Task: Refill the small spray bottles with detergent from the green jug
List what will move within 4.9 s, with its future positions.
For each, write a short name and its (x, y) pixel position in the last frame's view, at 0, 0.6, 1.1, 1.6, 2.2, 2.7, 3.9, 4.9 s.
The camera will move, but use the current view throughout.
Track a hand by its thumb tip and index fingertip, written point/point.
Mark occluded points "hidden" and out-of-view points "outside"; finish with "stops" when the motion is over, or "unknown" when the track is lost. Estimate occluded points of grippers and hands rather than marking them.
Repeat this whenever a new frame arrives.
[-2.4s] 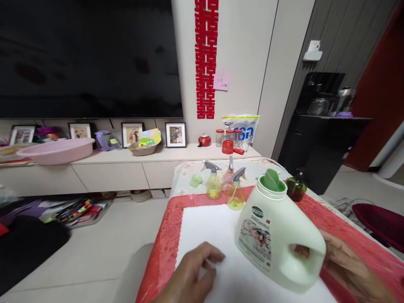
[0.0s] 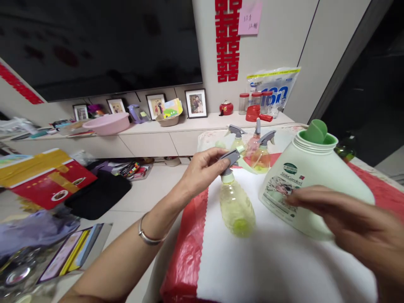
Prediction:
translucent yellow spray bottle: (237, 205) (251, 227) (249, 229) (248, 226) (247, 228) (243, 217) (248, 235) (253, 238)
grey trigger spray head: (231, 161) (237, 173) (231, 179) (231, 179) (228, 184) (225, 181) stops
left hand: (234, 161)/(234, 158) (231, 180)/(233, 172) (235, 195)/(235, 181) (233, 193)/(239, 183) (234, 196)/(242, 187) (233, 190)/(236, 183) (226, 196)/(237, 183) (230, 195)/(237, 182)
right hand: (310, 216)/(296, 194) (255, 229)/(233, 199) (254, 236)/(232, 209) (252, 234)/(231, 204) (252, 239)/(230, 202) (238, 231)/(235, 192) (262, 225)/(236, 214) (265, 223)/(238, 225)

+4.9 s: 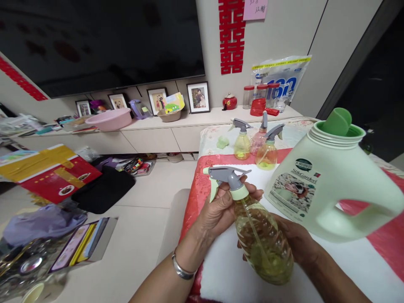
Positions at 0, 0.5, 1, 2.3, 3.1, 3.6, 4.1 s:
translucent yellow spray bottle: (263, 241) (257, 234) (254, 234) (259, 261) (250, 194) (245, 188) (245, 186)
grey trigger spray head: (229, 178) (224, 176) (217, 174) (235, 163) stops
left hand: (237, 194)/(244, 179) (233, 190)/(240, 176) (227, 187)/(229, 176) (234, 158)/(234, 160) (260, 196)/(249, 178) (257, 197)/(241, 177) (256, 196)/(241, 173)
right hand: (276, 224)/(244, 224) (272, 222)/(244, 212) (271, 229)/(240, 213) (289, 263)/(247, 231) (261, 209)/(246, 185) unknown

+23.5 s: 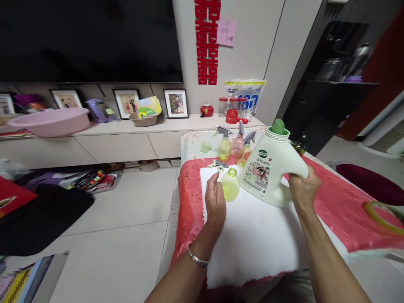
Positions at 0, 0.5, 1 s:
left hand: (218, 183)/(219, 174) (211, 181)/(211, 174) (217, 173)/(215, 174)
right hand: (291, 171)/(293, 168) (299, 198)/(308, 186) (284, 244)/(284, 230)

